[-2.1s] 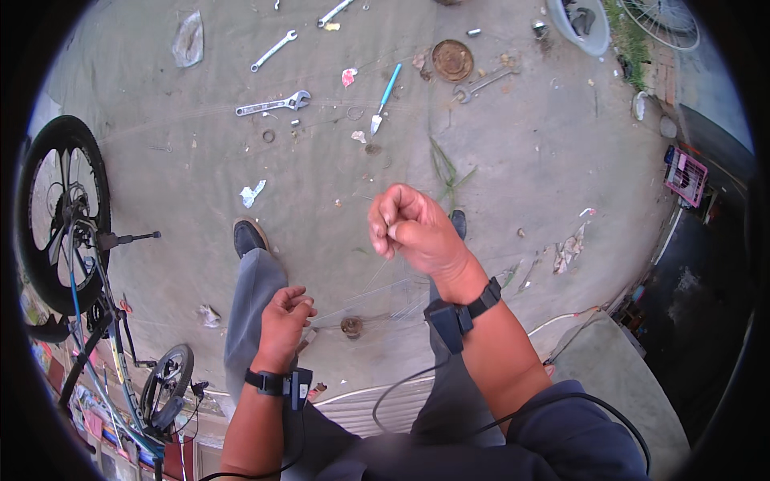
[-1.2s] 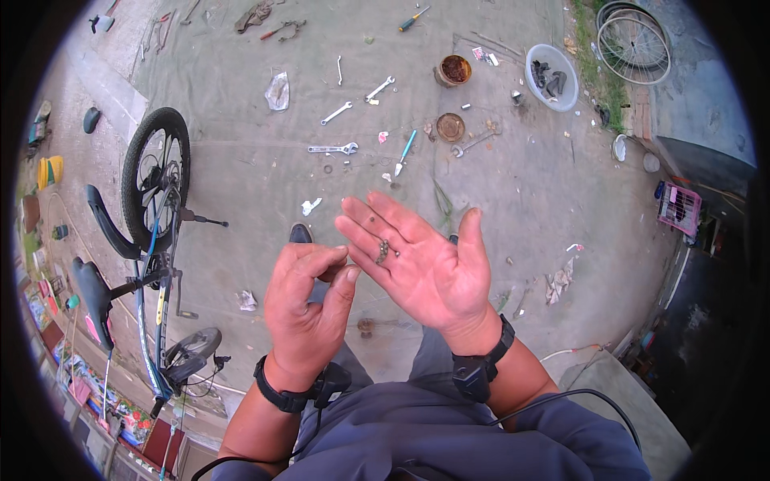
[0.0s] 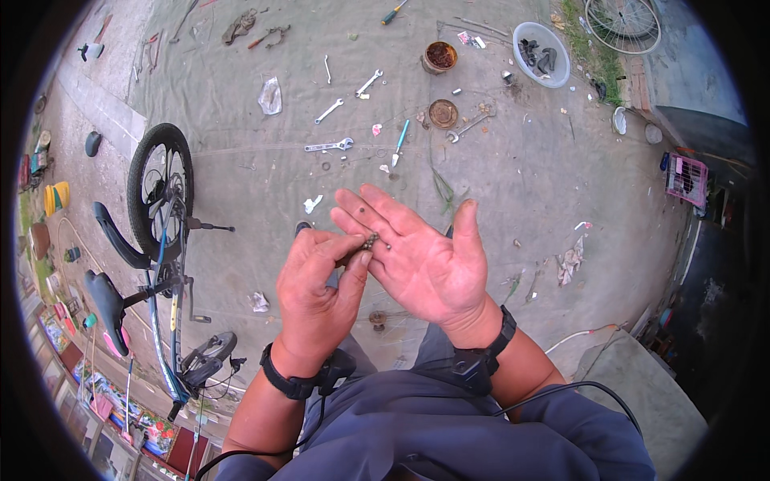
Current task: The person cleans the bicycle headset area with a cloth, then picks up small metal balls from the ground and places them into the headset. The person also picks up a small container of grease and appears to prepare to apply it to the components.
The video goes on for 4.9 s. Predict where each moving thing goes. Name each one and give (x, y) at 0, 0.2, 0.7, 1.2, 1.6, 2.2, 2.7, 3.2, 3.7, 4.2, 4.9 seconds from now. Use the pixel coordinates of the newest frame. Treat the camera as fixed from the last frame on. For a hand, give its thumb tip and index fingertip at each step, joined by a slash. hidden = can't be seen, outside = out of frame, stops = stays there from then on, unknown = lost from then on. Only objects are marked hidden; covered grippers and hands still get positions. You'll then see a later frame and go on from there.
bunch of small metal bearing balls: (371, 242) (373, 243) (370, 252) (369, 270) (374, 274) (431, 273) (523, 249) (449, 231) (462, 228) (473, 218) (461, 212)
left hand: (363, 255)/(360, 237) (364, 257)/(364, 239) (353, 252)/(357, 234) (345, 251)/(351, 232) (346, 260)/(354, 238) (383, 261)/(401, 240) (415, 246)/(412, 240) (360, 210)/(354, 208) (359, 170)/(354, 170) (355, 159)/(349, 159) (360, 186)/(357, 190)
right hand: (478, 194)/(362, 185) (485, 196)/(363, 188) (487, 203)/(365, 196) (479, 216)/(360, 217) (472, 224)/(364, 228) (489, 231)/(415, 243) (560, 232)/(517, 228) (489, 225)/(447, 218) (506, 223)/(461, 216) (517, 216)/(471, 210) (490, 207)/(450, 206)

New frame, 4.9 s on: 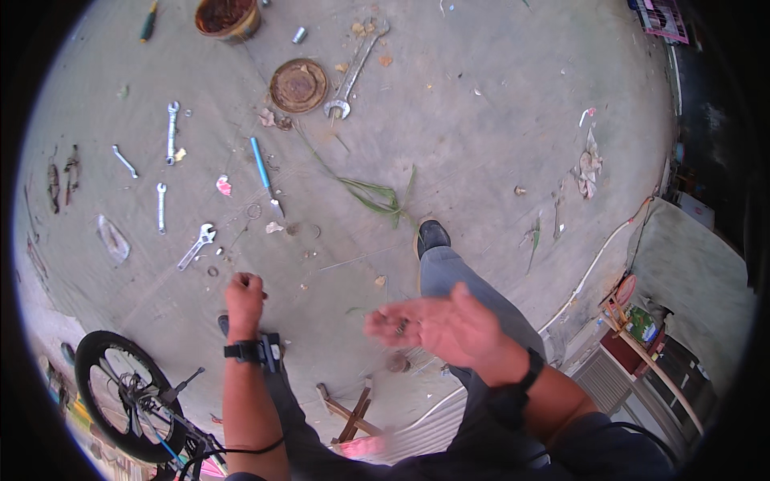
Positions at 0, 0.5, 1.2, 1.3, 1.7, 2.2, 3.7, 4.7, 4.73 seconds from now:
bunch of small metal bearing balls: (401, 327) outside hidden hidden hidden outside outside (264, 467) (265, 468)
left hand: (255, 277)/(256, 281) (336, 471)/(333, 473) outside outside outside outside outside (295, 477)/(293, 477) (296, 478)/(294, 479)
right hand: (461, 278)/(375, 311) (615, 457)/outside unknown

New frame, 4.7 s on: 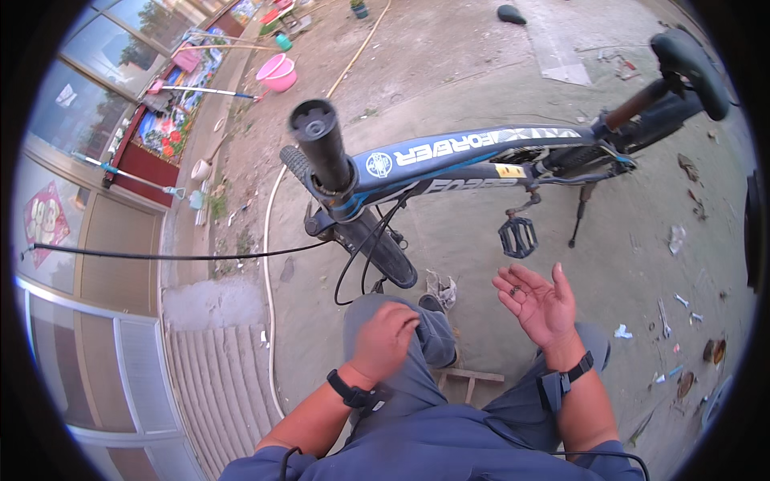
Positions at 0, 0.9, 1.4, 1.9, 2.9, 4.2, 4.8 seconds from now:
bunch of small metal bearing balls: (514, 291) (499, 290) (492, 295) hidden hidden (462, 315) (460, 323)
left hand: (417, 321)/(417, 315) (316, 202)/(310, 189) (314, 201)/(314, 180) (306, 212)/(312, 189) (295, 219)/(306, 205) (454, 310)/(456, 303) (450, 317)/(447, 315)
right hand: (560, 265)/(514, 270) (542, 263)/(495, 268) (536, 266)/(488, 272) unknown

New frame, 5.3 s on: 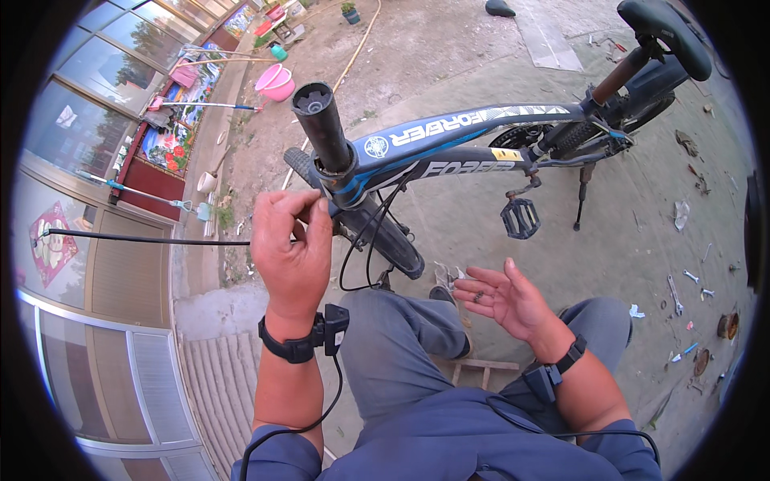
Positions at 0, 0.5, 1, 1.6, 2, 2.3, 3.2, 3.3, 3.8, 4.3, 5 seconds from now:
bunch of small metal bearing balls: (478, 297) (479, 294) (479, 293) (479, 293) (480, 293) (479, 293) (481, 292) (481, 292) (483, 287) (492, 273) (488, 271)
left hand: (322, 205)/(317, 197) (303, 166)/(302, 155) (306, 165)/(310, 153) (301, 171)/(313, 152) (297, 181)/(313, 156) (294, 166)/(298, 148) (317, 157)/(325, 150) (314, 158)/(323, 150) (286, 202)/(288, 185) (399, 280)/(401, 270) (451, 289)/(450, 279)
right hand: (509, 257)/(465, 271) (510, 255)/(467, 270) (512, 254)/(468, 269) (513, 254)/(467, 268) (514, 254)/(468, 268) (513, 254)/(468, 268) (516, 254)/(470, 266) (516, 254)/(470, 265) (526, 246)/(472, 261) (556, 234)/(486, 242) (553, 232)/(481, 235)

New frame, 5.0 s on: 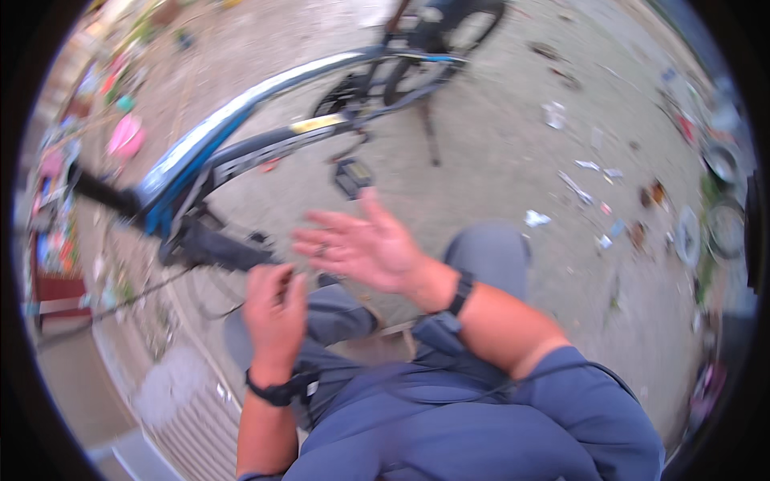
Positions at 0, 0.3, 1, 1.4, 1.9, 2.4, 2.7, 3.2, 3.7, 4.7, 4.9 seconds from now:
bunch of small metal bearing balls: (322, 250) (335, 217) (532, 183) (626, 292) (544, 238) (572, 281) (639, 292) (711, 304) (699, 276) (702, 282) (702, 283)
open round can of brown grease: (652, 192) (652, 192) (652, 192) (652, 192) (652, 192) (652, 192) (652, 192) (652, 192) (652, 192) (651, 214) (653, 214)
left hand: (298, 281)/(291, 272) (269, 282)/(265, 272) (287, 275)/(281, 259) (381, 253)/(377, 235) (461, 214)/(456, 206) (502, 255)/(492, 255) (603, 241)/(586, 239) (673, 195)/(657, 193) (673, 210)/(658, 206) (643, 213)/(635, 210) (646, 213)/(640, 212)
right hand: (372, 184)/(306, 217) (399, 159)/(317, 177) (583, 176)/(562, 151) (660, 269)/(660, 247) (567, 214)/(550, 200) (586, 263)/(571, 253) (654, 310)/(645, 298) (717, 294)/(709, 286) (701, 273)/(694, 265) (702, 286)/(699, 277) (702, 286)/(698, 277)

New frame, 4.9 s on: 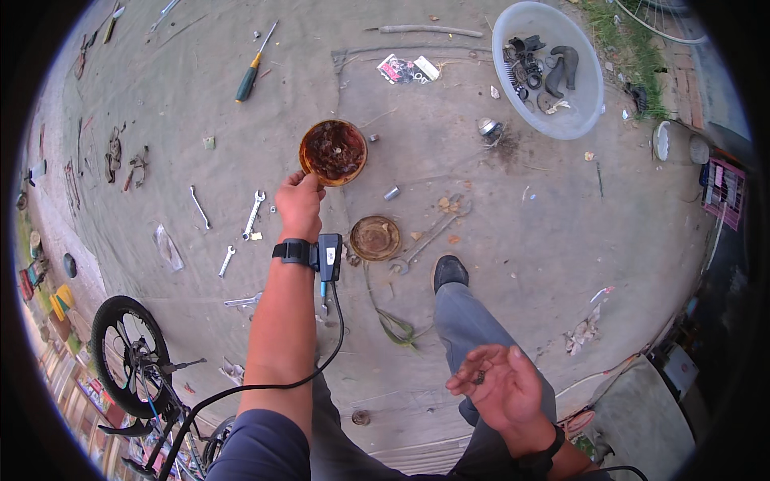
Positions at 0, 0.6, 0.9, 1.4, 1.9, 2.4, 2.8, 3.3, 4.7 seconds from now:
bunch of small metal bearing balls: (479, 378) (476, 405) hidden hidden hidden hidden hidden hidden (203, 431)
open round can of brown grease: (332, 153) (261, 431) outside outside outside outside outside outside (239, 425)
left hand: (315, 173)/(312, 171) (272, 431)/(268, 422) outside outside outside outside outside outside (250, 423)/(252, 422)
right hand: (518, 346)/(471, 354) (485, 371)/(445, 385) outside (151, 471)/(172, 473) (167, 462)/(181, 459) (197, 479)/(210, 477) (186, 466)/(199, 466) (175, 450)/(188, 451) (189, 426)/(196, 429)

